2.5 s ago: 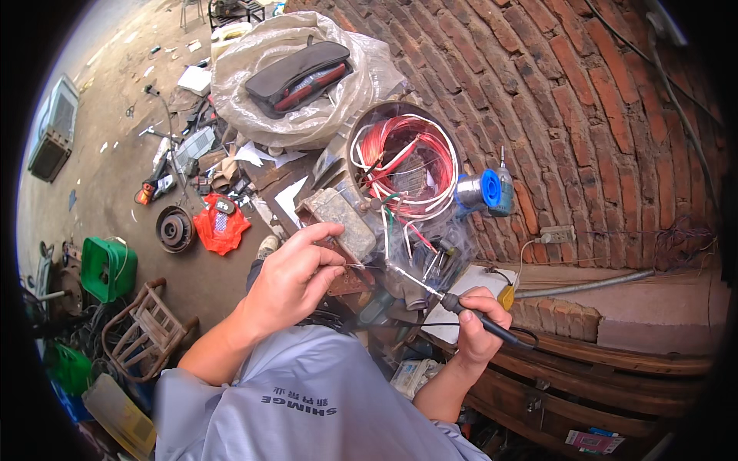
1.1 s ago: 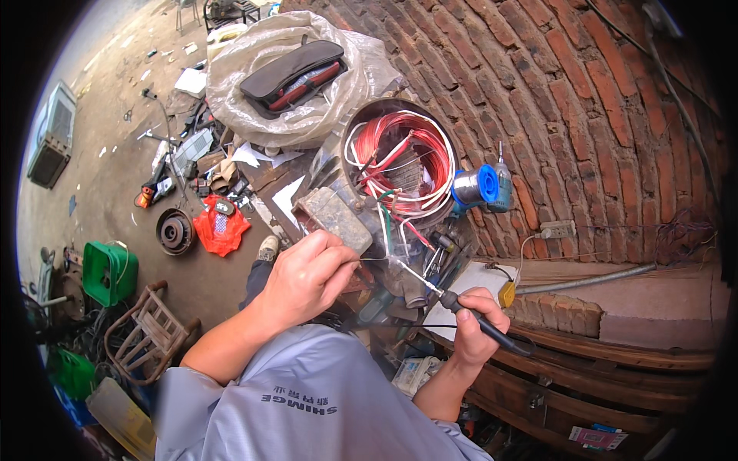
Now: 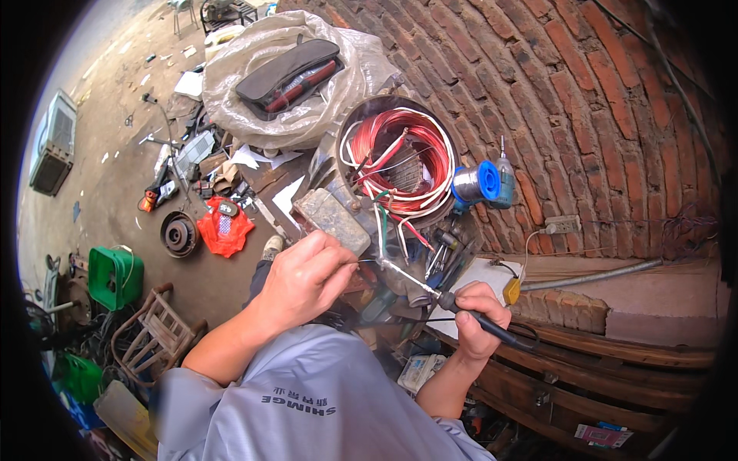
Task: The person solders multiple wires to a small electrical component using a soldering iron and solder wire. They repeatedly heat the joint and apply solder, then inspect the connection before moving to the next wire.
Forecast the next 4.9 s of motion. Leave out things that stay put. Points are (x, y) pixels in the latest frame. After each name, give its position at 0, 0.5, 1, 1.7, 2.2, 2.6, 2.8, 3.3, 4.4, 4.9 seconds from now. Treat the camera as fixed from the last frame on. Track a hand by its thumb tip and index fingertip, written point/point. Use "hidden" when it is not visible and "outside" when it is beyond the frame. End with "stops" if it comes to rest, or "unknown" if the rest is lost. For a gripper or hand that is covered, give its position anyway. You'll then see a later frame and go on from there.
left hand: (350, 269)/(351, 261) (350, 268)/(353, 260) (356, 267)/(359, 259) (331, 275)/(335, 266) (341, 264)/(349, 253) (343, 265)/(349, 255) (344, 265)/(349, 257) (345, 265)/(349, 256) (353, 266)/(357, 259) (351, 269)/(359, 260)

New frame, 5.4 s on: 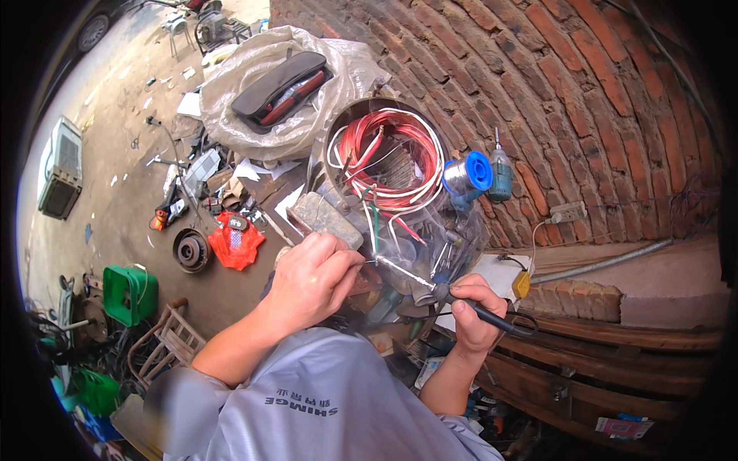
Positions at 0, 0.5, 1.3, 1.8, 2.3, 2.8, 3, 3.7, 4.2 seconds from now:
black-handled soldering iron: (446, 294) (447, 293) (454, 292) (455, 321) (417, 353) (351, 328) (343, 321) (347, 292) (346, 306)
thin piece of solder wire: (369, 262) (363, 259) (352, 261) (303, 267) (293, 257) (305, 224) (312, 203) (353, 154) (358, 203)
left hand: (350, 269)/(355, 260) (346, 268)/(351, 258) (329, 265)/(332, 255) (283, 265)/(293, 261) (283, 259)/(290, 254) (290, 232)/(301, 228) (289, 216)/(298, 211) (317, 184)/(331, 184) (337, 199)/(354, 200)
right hand: (451, 306)/(452, 289) (451, 305)/(451, 288) (463, 305)/(462, 288) (463, 338)/(463, 322) (418, 375)/(425, 361) (335, 350)/(360, 339) (326, 340)/(354, 330) (338, 316)/(354, 301) (327, 330)/(356, 318)

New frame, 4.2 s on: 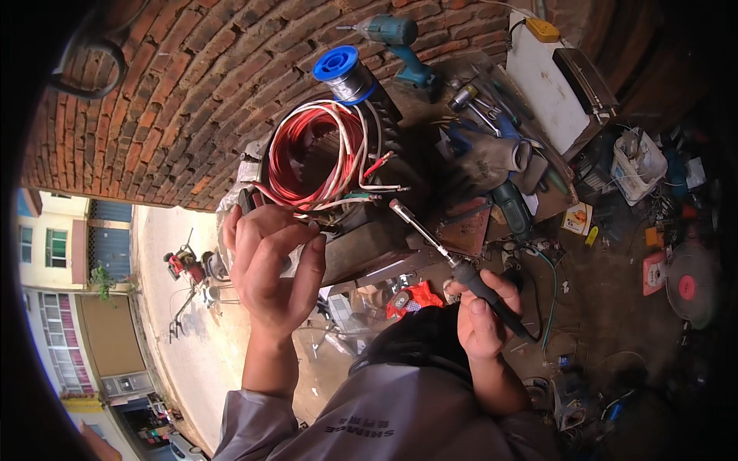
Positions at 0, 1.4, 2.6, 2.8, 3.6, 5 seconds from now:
black-handled soldering iron: (461, 271) (459, 258) (453, 255) (452, 255) (449, 256) (443, 254)
thin piece of solder wire: (322, 224) (353, 207) (359, 194) (362, 192) (366, 192) (341, 197)
left hand: (314, 243)/(309, 231) (339, 230)/(333, 217) (346, 217)/(341, 205) (346, 216)/(343, 202) (348, 212)/(345, 198) (307, 224)/(310, 212)
right hand: (475, 306)/(482, 266) (470, 295)/(478, 259) (460, 292)/(468, 256) (459, 290)/(466, 255) (456, 290)/(463, 256) (453, 286)/(458, 252)

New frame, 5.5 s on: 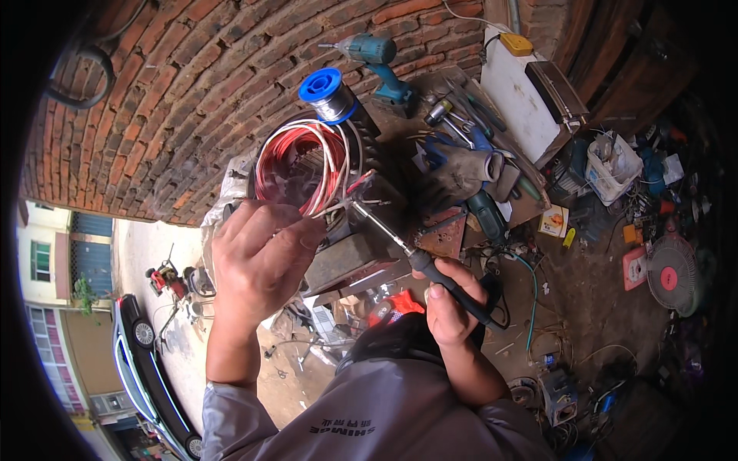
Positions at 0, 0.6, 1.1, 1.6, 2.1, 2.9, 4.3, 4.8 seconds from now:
left hand: (308, 237)/(311, 226) (305, 229)/(309, 217) (311, 230)/(316, 219) (308, 227)/(313, 218) (311, 223)/(316, 213) (312, 218)/(315, 209) (311, 218)/(314, 206) (314, 214)/(316, 202)

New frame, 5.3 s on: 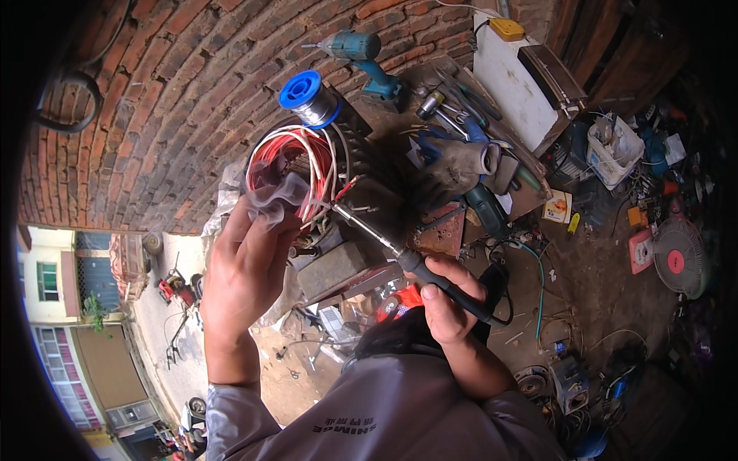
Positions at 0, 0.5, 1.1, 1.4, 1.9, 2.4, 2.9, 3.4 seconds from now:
black-handled soldering iron: (411, 260) (410, 262) (410, 263) (411, 264) (412, 264) (412, 263) (461, 264) (561, 221)
thin piece of solder wire: (309, 220) (314, 217) (315, 216) (317, 216) (321, 214) (324, 214) (293, 230) (397, 340)
left hand: (287, 231)/(286, 220) (290, 223)/(289, 216) (289, 223)/(287, 214) (289, 220)/(288, 214) (299, 215)/(297, 208) (301, 218)/(301, 209) (268, 232)/(265, 223) (361, 339)/(359, 329)
right hand: (423, 288)/(425, 258) (420, 292)/(424, 261) (418, 294)/(423, 263) (418, 294)/(423, 263) (420, 294)/(425, 263) (424, 293)/(427, 262) (478, 295)/(479, 261) (588, 244)/(578, 207)

